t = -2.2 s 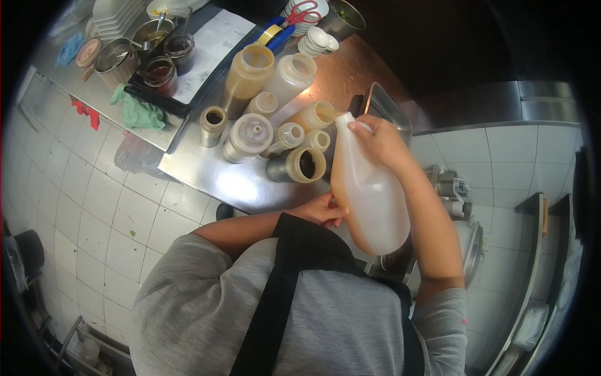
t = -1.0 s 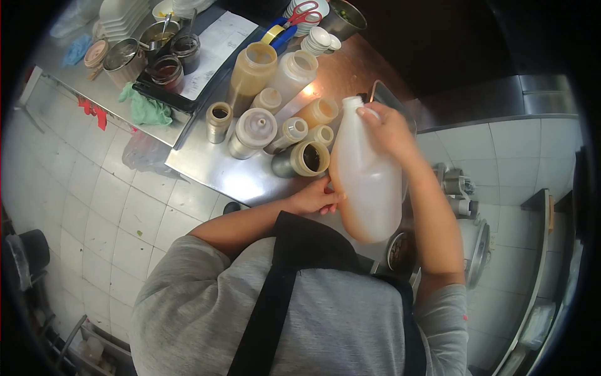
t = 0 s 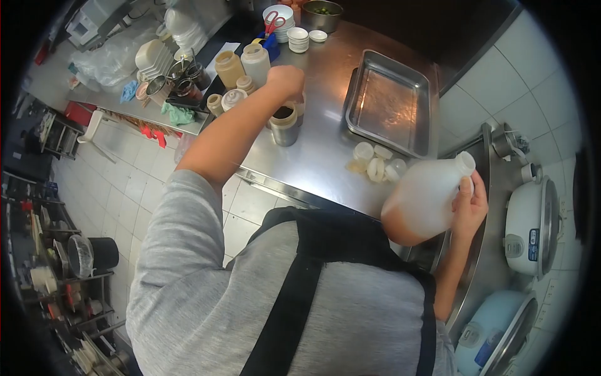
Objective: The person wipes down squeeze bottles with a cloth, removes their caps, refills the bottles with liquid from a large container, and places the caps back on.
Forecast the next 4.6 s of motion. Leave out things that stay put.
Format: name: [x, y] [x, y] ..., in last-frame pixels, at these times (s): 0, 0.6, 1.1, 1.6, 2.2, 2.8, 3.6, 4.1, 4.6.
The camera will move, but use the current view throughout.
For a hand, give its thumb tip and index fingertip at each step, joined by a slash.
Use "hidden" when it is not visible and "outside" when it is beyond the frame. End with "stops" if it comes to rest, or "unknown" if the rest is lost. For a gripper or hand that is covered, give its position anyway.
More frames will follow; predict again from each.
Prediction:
large translucent plastic jug: [424, 199] [426, 202] [399, 200] [376, 191] [372, 192] [375, 189] [378, 188] stops
left hand: [300, 104]/[293, 89] [338, 145]/[340, 129] [375, 222]/[376, 182] [362, 212]/[367, 194] [358, 208]/[362, 206] [360, 206]/[364, 206] [363, 205]/[369, 205] stops
right hand: [464, 177]/[467, 166] [465, 199]/[468, 186] [413, 164]/[417, 148] [362, 141]/[371, 136] [354, 142]/[366, 138] [350, 138]/[365, 133] stops

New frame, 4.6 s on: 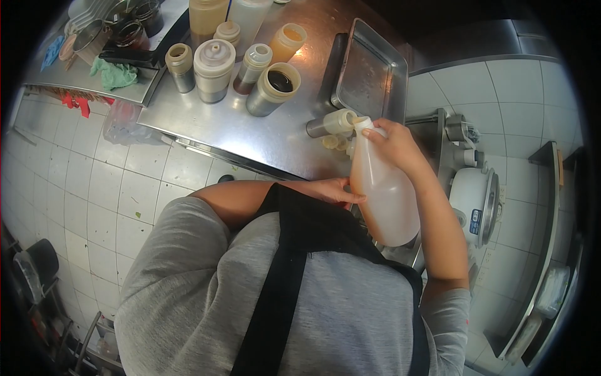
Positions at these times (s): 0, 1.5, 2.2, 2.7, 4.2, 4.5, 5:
large translucent plastic jug: [384, 186] [382, 184] [381, 247] [366, 277] [365, 272] [355, 275] hidden
red jug cap: hidden hidden [358, 214] [379, 261] [372, 258] [369, 265] [330, 282]
left hand: [365, 200]/[362, 195] [362, 196]/[356, 190] [355, 231]/[373, 213] [371, 264]/[382, 257] [368, 269]/[376, 250] [267, 255]/[255, 236] [267, 263]/[262, 249]
right hand: [365, 131]/[373, 128] [375, 127]/[382, 122] [390, 235]/[399, 217] [371, 266]/[380, 253] [371, 267]/[378, 254] [363, 270]/[370, 262] [327, 284]/[333, 283]

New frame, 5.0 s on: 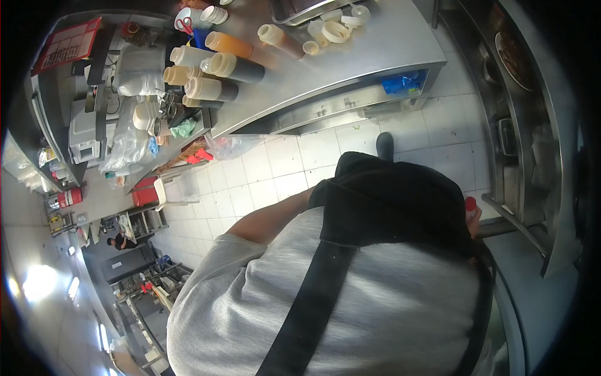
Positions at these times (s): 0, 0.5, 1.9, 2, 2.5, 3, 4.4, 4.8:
large translucent plastic jug: hidden hidden [444, 19] [451, 16] [457, 13] [454, 11] hidden hidden
left hand: [339, 186]/[347, 178] [362, 129]/[378, 110] [427, 19]/[424, 9] [428, 21]/[424, 11] [430, 18]/[425, 13] [433, 18]/[426, 15] [278, 53]/[252, 36] [275, 47]/[265, 30]
right hand: [465, 207]/[474, 204] [483, 214]/[490, 216] [472, 35]/[466, 29] [476, 33]/[470, 28] [462, 7]/[464, 10] [461, 10]/[468, 14] [515, 113]/[520, 118] [496, 92]/[500, 98]

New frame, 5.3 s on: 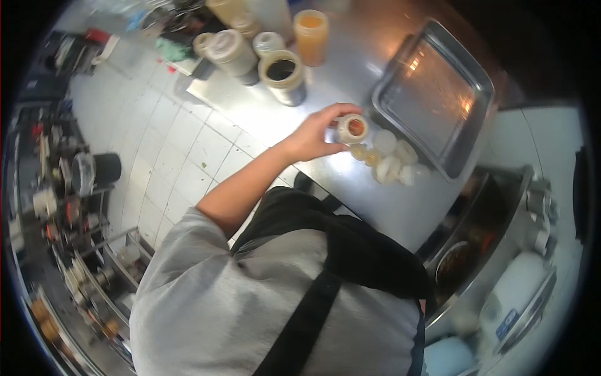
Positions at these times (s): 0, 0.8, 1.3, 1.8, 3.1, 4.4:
small metal tongs: hidden hidden outside [116, 13] hidden [380, 145]
left hand: [345, 152]/[357, 109] [143, 25]/[140, 17] outside [116, 18]/[114, 13] [345, 150]/[354, 119] [303, 155]/[315, 112]
right hand: [413, 271]/[409, 269] [377, 255]/[394, 233] unknown

